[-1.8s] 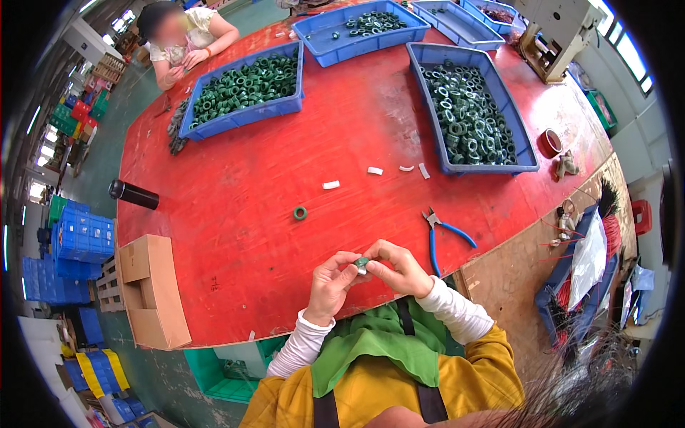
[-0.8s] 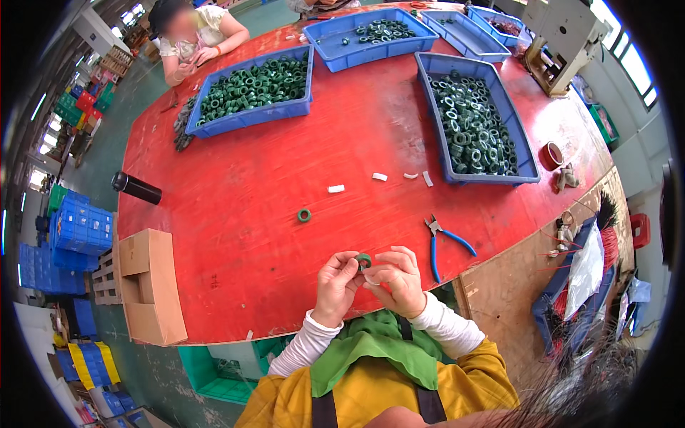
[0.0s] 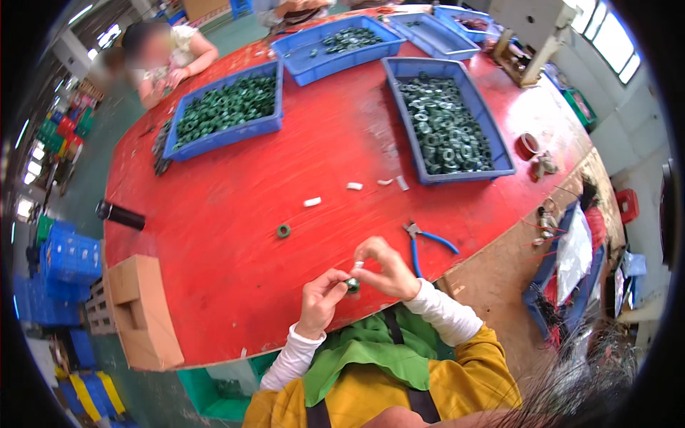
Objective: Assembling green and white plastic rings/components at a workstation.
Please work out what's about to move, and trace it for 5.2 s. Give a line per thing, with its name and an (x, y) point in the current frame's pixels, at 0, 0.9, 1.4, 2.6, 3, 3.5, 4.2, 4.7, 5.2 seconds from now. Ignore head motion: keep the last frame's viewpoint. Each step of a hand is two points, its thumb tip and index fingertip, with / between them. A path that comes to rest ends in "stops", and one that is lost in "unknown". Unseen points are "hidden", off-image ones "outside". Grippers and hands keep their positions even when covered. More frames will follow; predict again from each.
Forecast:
green ring core: (352, 285) (346, 282) (340, 274) (349, 287) (346, 281) (343, 278) (343, 276) (349, 283) (347, 275)
small white tape strip: (359, 264) (345, 286) (343, 282) (351, 272) (346, 288) (344, 284) (357, 270) (351, 268) (347, 284)
left hand: (346, 284)/(351, 278) (337, 281)/(342, 273) (331, 273)/(334, 268) (342, 284)/(346, 281) (338, 280)/(343, 276) stops
right hand: (357, 272)/(361, 262) (360, 282)/(356, 262) (354, 288)/(355, 287) (356, 273)/(354, 268) (358, 282)/(351, 275) (354, 285)/(357, 274) (356, 269)/(364, 267) (354, 270)/(349, 262) (354, 279)/(354, 268)

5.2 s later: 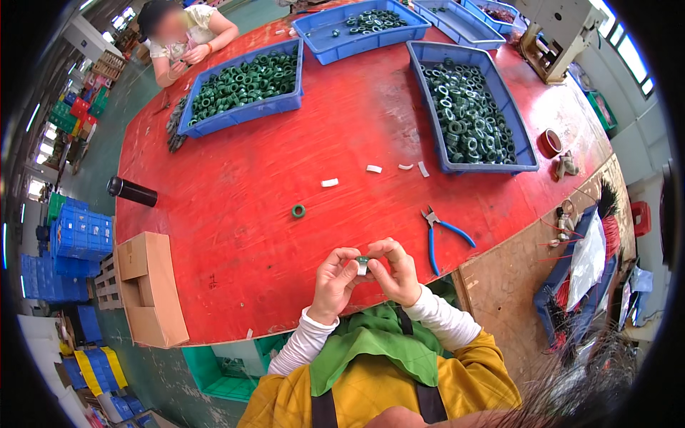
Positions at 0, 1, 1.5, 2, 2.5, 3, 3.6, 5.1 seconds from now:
green ring core: (363, 260) (357, 258) (360, 265) (358, 259) (358, 261) (357, 254) (362, 265) (347, 256)
small white tape strip: (362, 270) (373, 254) (367, 248) (360, 262) (361, 264) (367, 271) (367, 248) hidden
right hand: (370, 265)/(371, 253) (373, 255)/(378, 251) (369, 253)/(373, 245) (368, 264)/(364, 258) (365, 268)/(363, 255) (367, 271)/(374, 267) (370, 255)/(374, 247) (355, 272)/(356, 262)

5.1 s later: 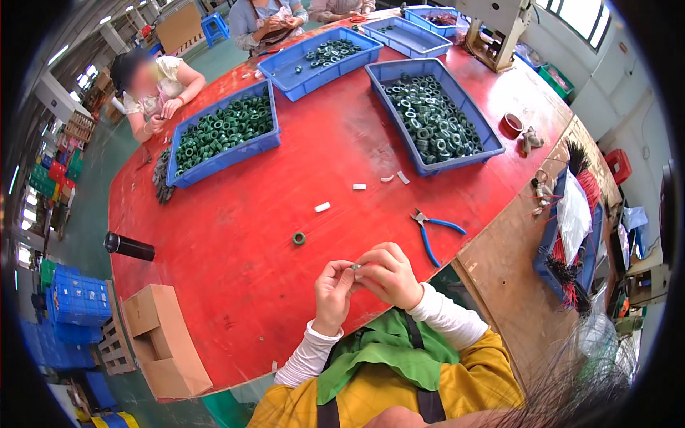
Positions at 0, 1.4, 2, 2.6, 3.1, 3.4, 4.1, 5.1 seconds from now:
green ring core: (354, 267) (400, 307) (391, 302) (371, 307) (378, 306) (382, 312) (381, 313) (374, 306)
small white tape strip: hidden (402, 289) (392, 310) (392, 312) (392, 313) (393, 296) (384, 318) hidden
left hand: (349, 270)/(354, 265) (393, 308)/(396, 301) (387, 308)/(390, 300) (365, 310)/(368, 301) (369, 309)/(370, 301) (374, 314)/(379, 305) (373, 317)/(376, 309) (364, 308)/(369, 301)
right hand: (365, 280)/(364, 270) (403, 296)/(407, 290) (399, 300)/(393, 297) (383, 319)/(384, 314) (391, 314)/(400, 311) (391, 303)/(397, 294) (389, 313)/(385, 309) (385, 323)/(387, 320)

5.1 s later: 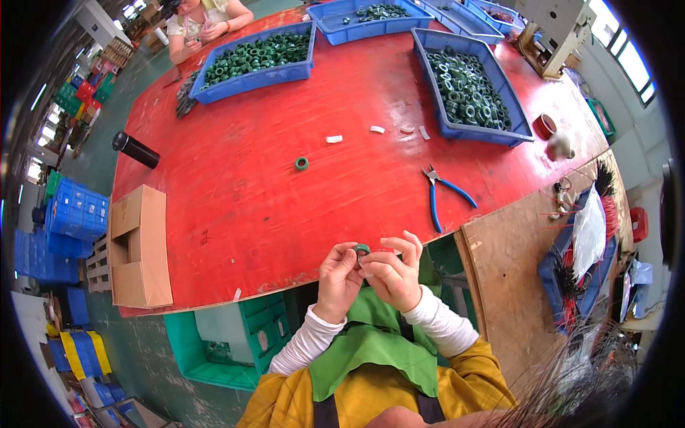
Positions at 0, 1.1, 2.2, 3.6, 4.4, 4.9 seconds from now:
green ring core: (361, 251) (371, 263) (366, 256) (368, 261) (363, 255) (362, 255)
small white tape strip: hidden (377, 249) hidden hidden (367, 265) (365, 273)
left hand: (349, 251)/(356, 245) (360, 262)/(369, 254) (359, 259)/(364, 250) (358, 262)/(363, 254) (359, 259)/(360, 251) (353, 259)/(356, 250)
right hand: (367, 273)/(370, 268) (380, 252)/(386, 247) (373, 270)/(376, 263) (379, 260)/(373, 257) (379, 264)/(384, 255) (370, 279)/(373, 268)

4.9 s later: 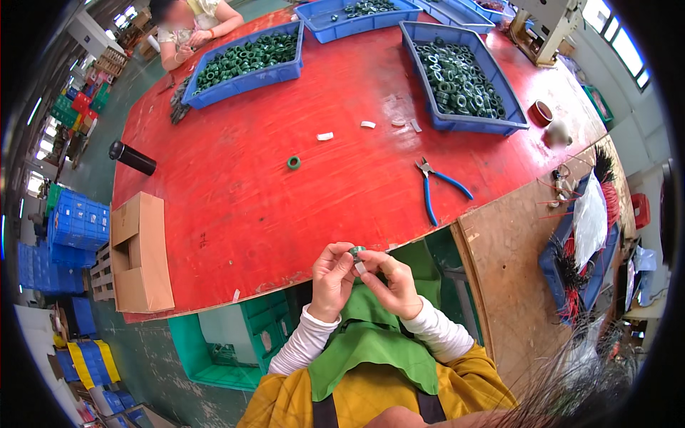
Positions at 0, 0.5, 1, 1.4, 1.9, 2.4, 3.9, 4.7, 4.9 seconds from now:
green ring core: (356, 251) (356, 256) (364, 262) (362, 257) (365, 262) (363, 266) (352, 217) (355, 196) (356, 193)
small white tape strip: (361, 269) (368, 260) (378, 250) (377, 281) (384, 225) (372, 236) (351, 199) (353, 203) (358, 199)
left hand: (347, 255)/(350, 246) (345, 255)/(351, 248) (353, 259)/(360, 252) (350, 256)/(356, 249) (355, 263)/(363, 255) (354, 265)/(362, 257) (349, 218)/(356, 213) (345, 196)/(354, 191) (346, 196)/(355, 189)
right hand: (365, 275)/(368, 264) (361, 289)/(361, 280) (374, 250)/(384, 245) (372, 280)/(381, 278) (385, 228)/(386, 228) (372, 234)/(373, 243) (356, 197)/(353, 194) (368, 202)/(368, 196) (368, 208)/(372, 193)

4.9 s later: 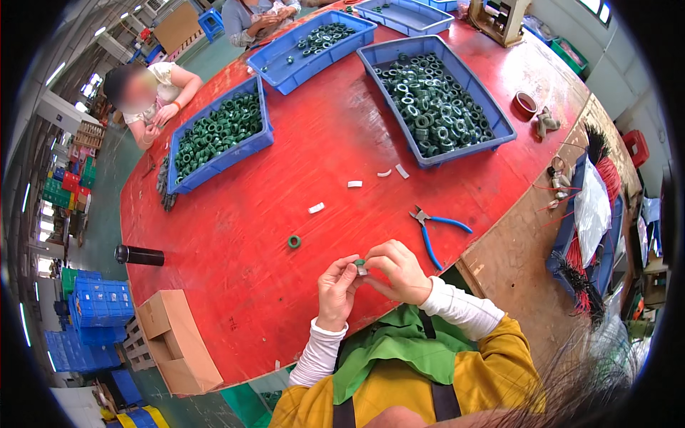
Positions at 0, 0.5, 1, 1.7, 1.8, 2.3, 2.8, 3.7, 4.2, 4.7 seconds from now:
green ring core: (359, 263) (357, 259) (363, 267) (370, 283) (370, 283) (370, 283) (363, 275) (354, 269) stops
small white tape strip: (362, 272) (365, 278) (378, 264) (373, 261) (373, 260) (369, 258) (365, 286) (358, 273) (362, 273) (374, 261)
left hand: (350, 266)/(357, 256) (347, 259)/(350, 255) (356, 267)/(358, 260) (361, 281)/(368, 274) (360, 281)/(367, 273) (364, 283)/(369, 275) (354, 278)/(360, 270) (344, 272)/(346, 264) (349, 272)/(349, 264) (353, 269)/(353, 262)
right hand: (373, 275)/(373, 265) (370, 280)/(373, 276) (382, 263)/(388, 257) (370, 268)/(374, 265) (369, 269)/(374, 266) (371, 262)/(373, 256) (372, 283)/(367, 272) (379, 262)/(384, 252) (365, 278)/(368, 268) (377, 266)/(381, 258)

